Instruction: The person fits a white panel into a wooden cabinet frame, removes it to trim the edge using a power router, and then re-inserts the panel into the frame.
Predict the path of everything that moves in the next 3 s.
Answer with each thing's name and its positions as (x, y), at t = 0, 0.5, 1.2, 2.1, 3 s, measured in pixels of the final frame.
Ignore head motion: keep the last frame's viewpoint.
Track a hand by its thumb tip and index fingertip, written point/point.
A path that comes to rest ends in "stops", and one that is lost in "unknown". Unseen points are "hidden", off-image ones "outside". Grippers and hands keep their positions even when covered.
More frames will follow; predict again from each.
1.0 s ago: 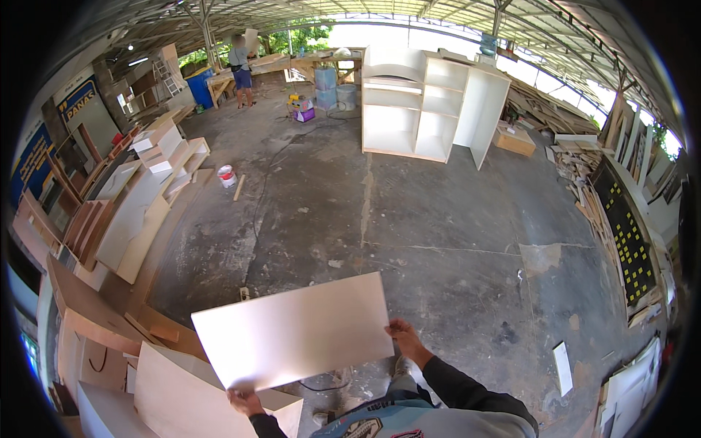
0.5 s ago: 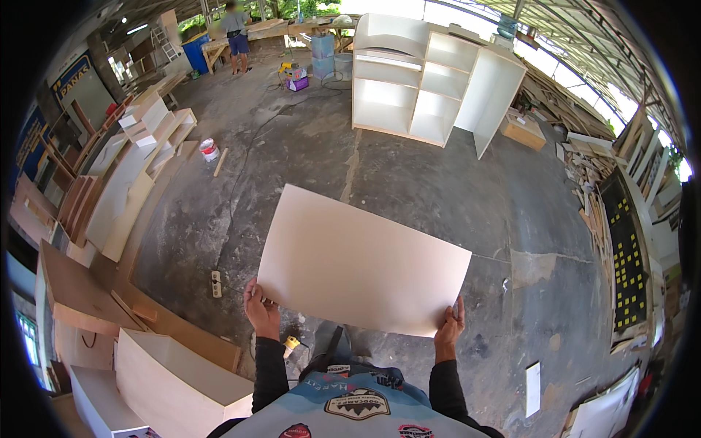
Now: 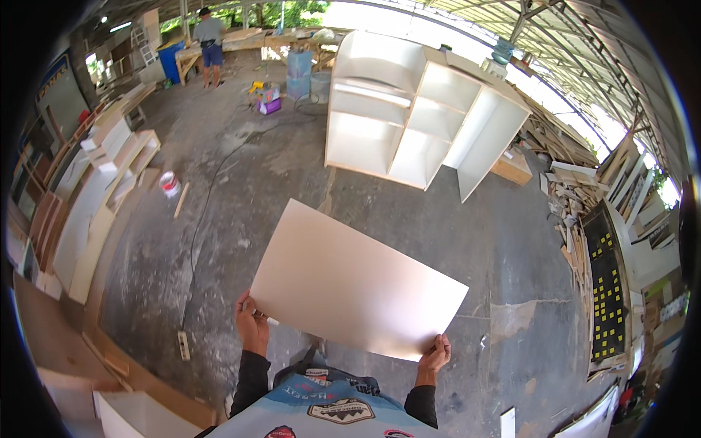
white rectangular panel: (356, 283) (368, 167) (379, 73) (380, 64) (383, 59)
left hand: (246, 298)/(244, 291) (270, 178)/(266, 174) (317, 80)/(310, 78) (368, 78)/(350, 68) (375, 76)/(357, 63)
right hand: (436, 335)/(438, 332) (439, 224)/(432, 227) (429, 106)/(424, 107) (411, 81)/(410, 82) (411, 75)/(418, 70)

